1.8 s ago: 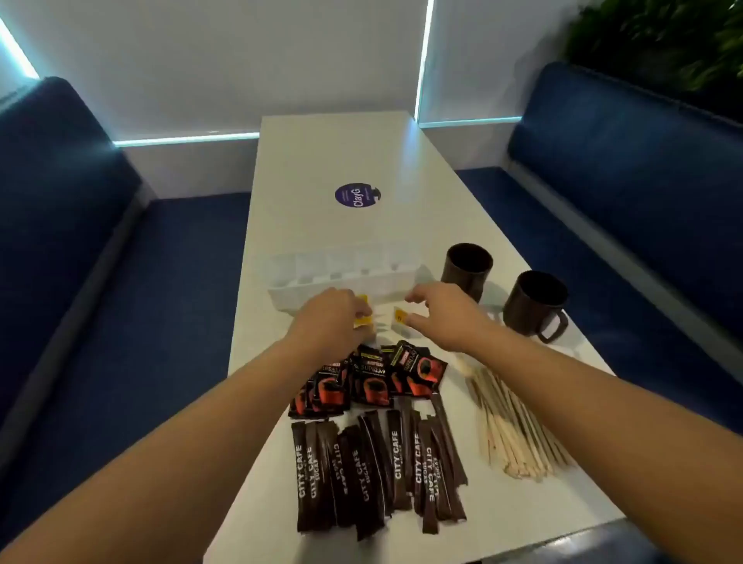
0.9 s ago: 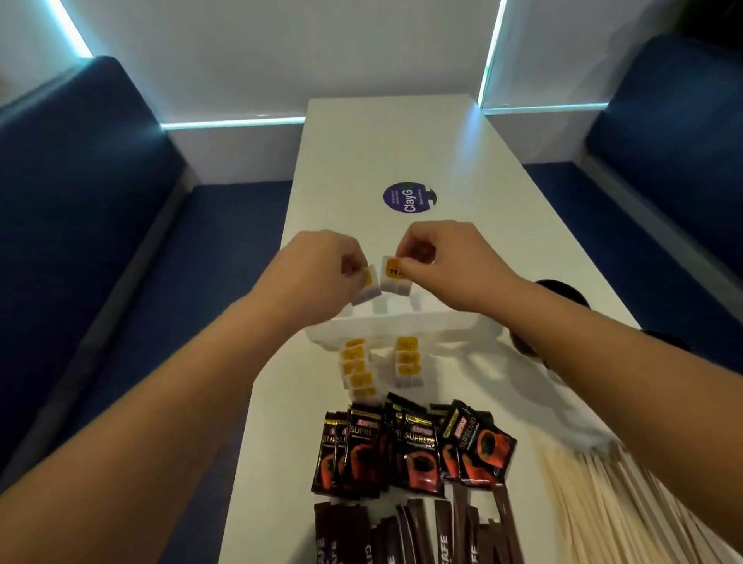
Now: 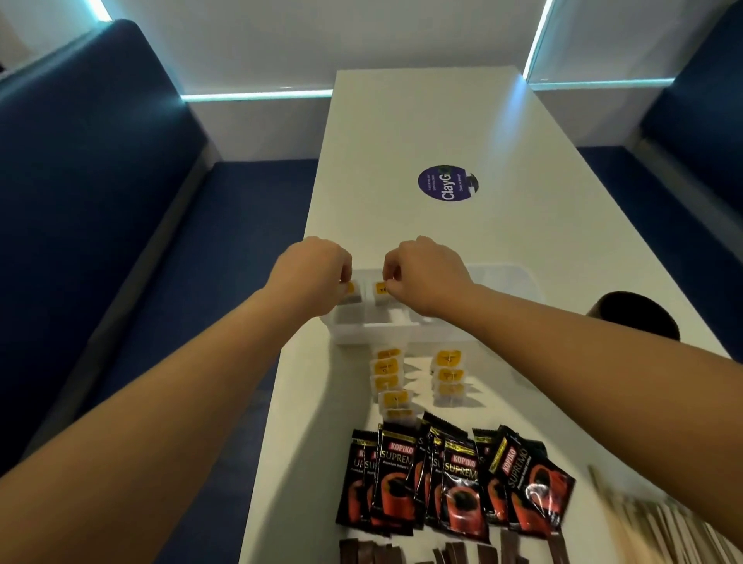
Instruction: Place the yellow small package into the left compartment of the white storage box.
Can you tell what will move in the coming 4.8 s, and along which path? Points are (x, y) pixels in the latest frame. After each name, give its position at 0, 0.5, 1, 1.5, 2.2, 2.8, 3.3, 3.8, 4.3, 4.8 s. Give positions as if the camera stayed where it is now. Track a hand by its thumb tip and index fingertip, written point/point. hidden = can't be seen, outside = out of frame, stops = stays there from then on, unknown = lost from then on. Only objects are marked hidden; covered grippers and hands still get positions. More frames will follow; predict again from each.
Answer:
yellow-label small tea packet: (389, 354) (389, 354) (389, 354) (390, 354) (344, 291) (351, 301) stops
yellow-label small tea packet: (448, 359) (448, 359) (448, 359) (449, 362) (397, 288) (384, 299) stops
yellow-label small tea packet: (387, 367) (387, 367) (387, 367) (387, 367) (387, 367) (387, 367) (387, 367) (387, 367) (388, 368) (361, 317)
yellow-label small tea packet: (449, 376) (449, 376) (449, 376) (449, 376) (449, 376) (449, 376) (449, 376) (449, 376) (449, 374) (430, 326)
left hand: (347, 277)/(348, 274) (352, 278)/(348, 269) (390, 338)/(390, 332) (382, 343)/(391, 334) (337, 269)/(345, 268) (349, 277)/(350, 279) (348, 276)/(349, 272) (376, 293)/(376, 290) (390, 350)/(390, 348) (359, 294)/(359, 300)
right hand: (387, 272)/(385, 274) (393, 274)/(391, 270) (444, 335)/(433, 331) (457, 343)/(443, 339) (408, 270)/(399, 270) (390, 284)/(383, 286) (392, 276)/(387, 277) (408, 303)/(403, 303) (454, 355)/(441, 355) (441, 300)/(433, 305)

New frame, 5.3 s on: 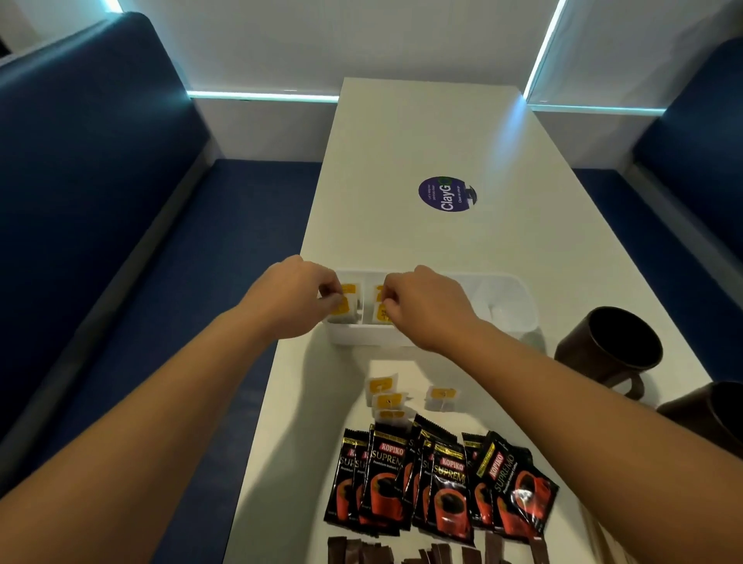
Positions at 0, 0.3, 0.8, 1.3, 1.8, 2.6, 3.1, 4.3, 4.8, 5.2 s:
yellow-label small tea packet: (381, 386) (381, 386) (381, 386) (381, 386) (381, 386) (359, 329) (348, 303) (349, 311) (348, 315) (340, 320)
yellow-label small tea packet: (441, 398) (441, 398) (441, 398) (441, 398) (441, 398) (420, 347) (380, 306) (382, 314) (383, 322) (382, 325)
left hand: (342, 286)/(342, 287) (349, 281)/(348, 280) (351, 281)/(350, 280) (351, 286)/(350, 280) (392, 339)/(391, 330) (352, 311)/(357, 314) (342, 286)/(343, 286) (349, 290)/(347, 286) (350, 293)/(348, 290) (385, 384)/(386, 372)
right hand: (389, 293)/(384, 298) (387, 293)/(381, 292) (387, 284)/(385, 287) (385, 286)/(383, 285) (419, 349)/(416, 339) (422, 334)/(416, 335) (385, 293)/(378, 291) (386, 300)/(387, 300) (388, 307)/(386, 299) (388, 414)/(392, 392)

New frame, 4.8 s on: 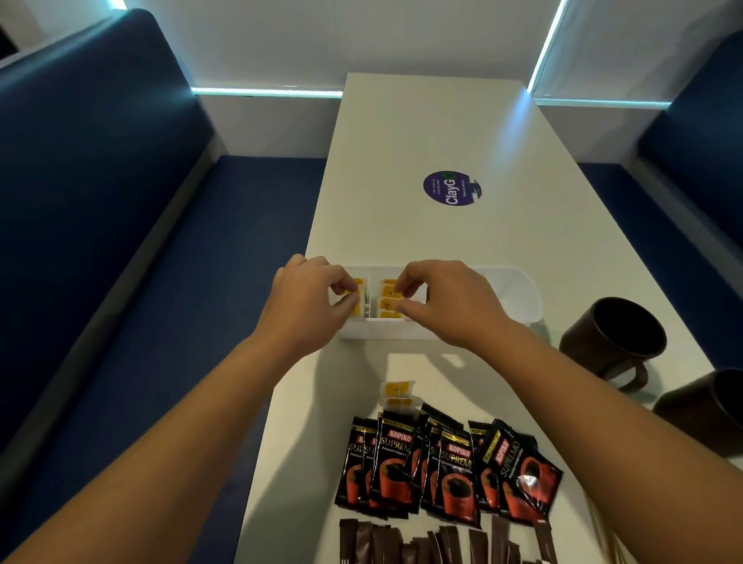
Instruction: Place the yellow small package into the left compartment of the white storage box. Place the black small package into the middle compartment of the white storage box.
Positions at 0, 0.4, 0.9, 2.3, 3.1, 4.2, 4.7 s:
yellow-label small tea packet: (397, 390) (397, 390) (394, 377) (354, 306) stops
yellow-label small tea packet: (399, 404) (399, 404) (400, 401) (421, 312) (417, 286) (392, 304) (395, 309)
left hand: (358, 284)/(356, 282) (393, 372)/(394, 361) (388, 363)/(395, 369) (352, 301)/(355, 293) (394, 293)/(387, 289) (393, 286)/(387, 283) (409, 295)/(407, 293)
right hand: (396, 298)/(394, 290) (397, 400)/(400, 379) (407, 396)/(408, 397) (432, 300)/(432, 305) (428, 273)/(425, 276) (393, 301)/(398, 309) (447, 334)/(445, 323)

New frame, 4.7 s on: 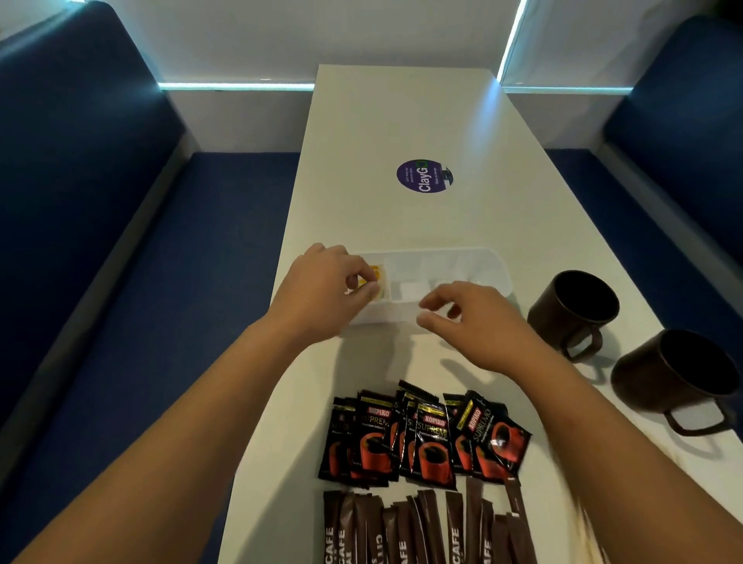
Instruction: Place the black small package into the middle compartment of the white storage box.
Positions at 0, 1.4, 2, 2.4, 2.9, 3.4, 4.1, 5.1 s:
black Kopiko coffee sachet: hidden (517, 414) (505, 407) (506, 405) (537, 389) (491, 305) (416, 216) (401, 262)
black Kopiko coffee sachet: hidden (480, 427) (475, 439) (471, 435) (475, 377) (468, 340) (362, 244) (363, 257)
black Kopiko coffee sachet: hidden hidden hidden hidden hidden (440, 303) (332, 236) (336, 247)
left hand: (380, 277)/(378, 275) (468, 405)/(473, 372) (474, 406)/(475, 380) (488, 417)/(472, 375) (472, 406)/(464, 364) (447, 316)/(452, 314) (346, 251)/(342, 243) (350, 263)/(350, 253)
right hand: (417, 311)/(417, 303) (512, 427)/(507, 388) (500, 425)/(504, 390) (501, 420)/(503, 384) (522, 396)/(527, 364) (484, 316)/(477, 295) (425, 221)/(422, 222) (406, 252)/(393, 218)

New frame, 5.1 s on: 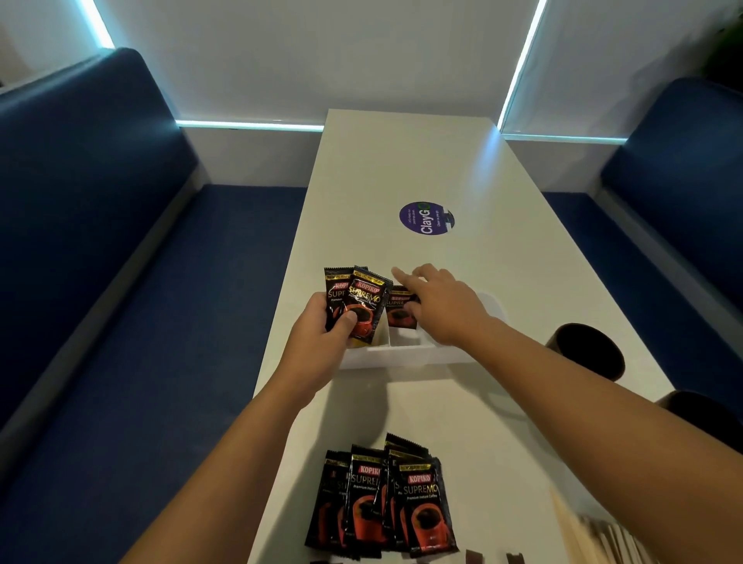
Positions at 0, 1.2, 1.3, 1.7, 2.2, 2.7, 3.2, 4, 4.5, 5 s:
black Kopiko coffee sachet: (363, 306) (404, 290) (402, 294) (401, 307) (400, 308) (400, 308) hidden hidden hidden hidden
black Kopiko coffee sachet: (337, 293) (345, 278) (344, 279) (357, 283) (378, 288) (410, 289) (401, 306) (399, 316) stops
black Kopiko coffee sachet: (425, 506) (425, 506) (425, 506) (425, 506) (425, 506) (425, 506) (425, 506) (425, 506) (422, 498) (426, 484)
left hand: (350, 309)/(350, 299) (335, 276)/(341, 270) (336, 277)/(341, 270) (347, 280)/(352, 271) (368, 283)/(377, 271) (405, 342)/(371, 271) (393, 352)/(364, 283) (398, 344)/(374, 273) (412, 501)/(393, 417) (409, 484)/(399, 435)
right hand: (407, 297)/(394, 263) (421, 275)/(416, 260) (419, 282)/(413, 269) (413, 288)/(407, 274) (396, 260)/(392, 237) (417, 273)/(410, 263) (410, 292)/(404, 275) (411, 309)/(407, 277) (423, 530)/(413, 431) (429, 515)/(415, 434)

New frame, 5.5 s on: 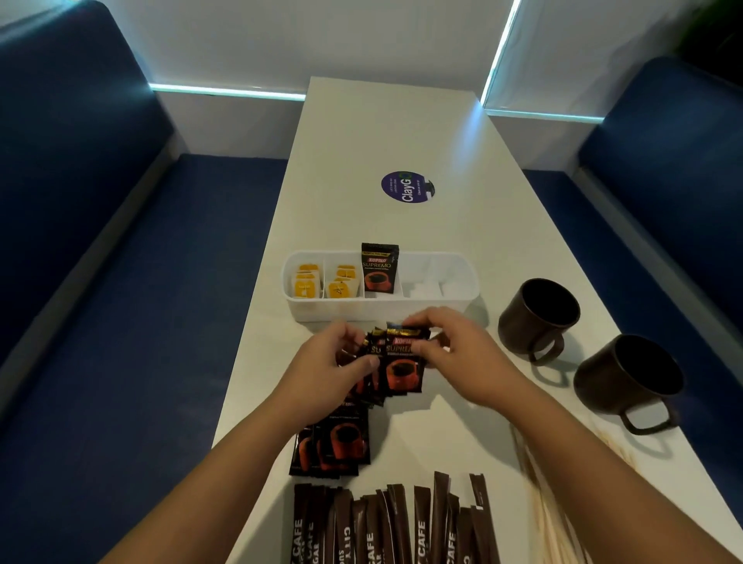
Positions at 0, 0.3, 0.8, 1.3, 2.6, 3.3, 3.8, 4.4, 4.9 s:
black Kopiko coffee sachet: (403, 361) (397, 272) (383, 256) (378, 268) (379, 282) hidden hidden hidden hidden
black Kopiko coffee sachet: (370, 370) (358, 304) (345, 270) (337, 257) (385, 249) (378, 267) (380, 268) (382, 281) hidden
black Kopiko coffee sachet: hidden (346, 334) (333, 301) (327, 290) (341, 253) (337, 258) (341, 259) (364, 246) (402, 247)
black Kopiko coffee sachet: hidden (335, 346) (324, 314) (320, 304) (323, 262) (318, 265) (320, 266) (352, 264) (377, 262)
left hand: (374, 358)/(365, 348) (349, 301)/(338, 292) (334, 268)/(324, 260) (324, 258)/(315, 250) (325, 241)/(319, 230) (321, 245)/(316, 234) (324, 246)/(319, 236) (348, 234)/(346, 210) (377, 242)/(375, 240)
right hand: (413, 340)/(401, 324) (412, 257)/(405, 239) (394, 243)/(385, 229) (384, 249)/(378, 235) (391, 236)/(386, 232) (388, 252)/(378, 227) (385, 257)/(381, 235) (402, 211)/(382, 211) (420, 231)/(415, 218)

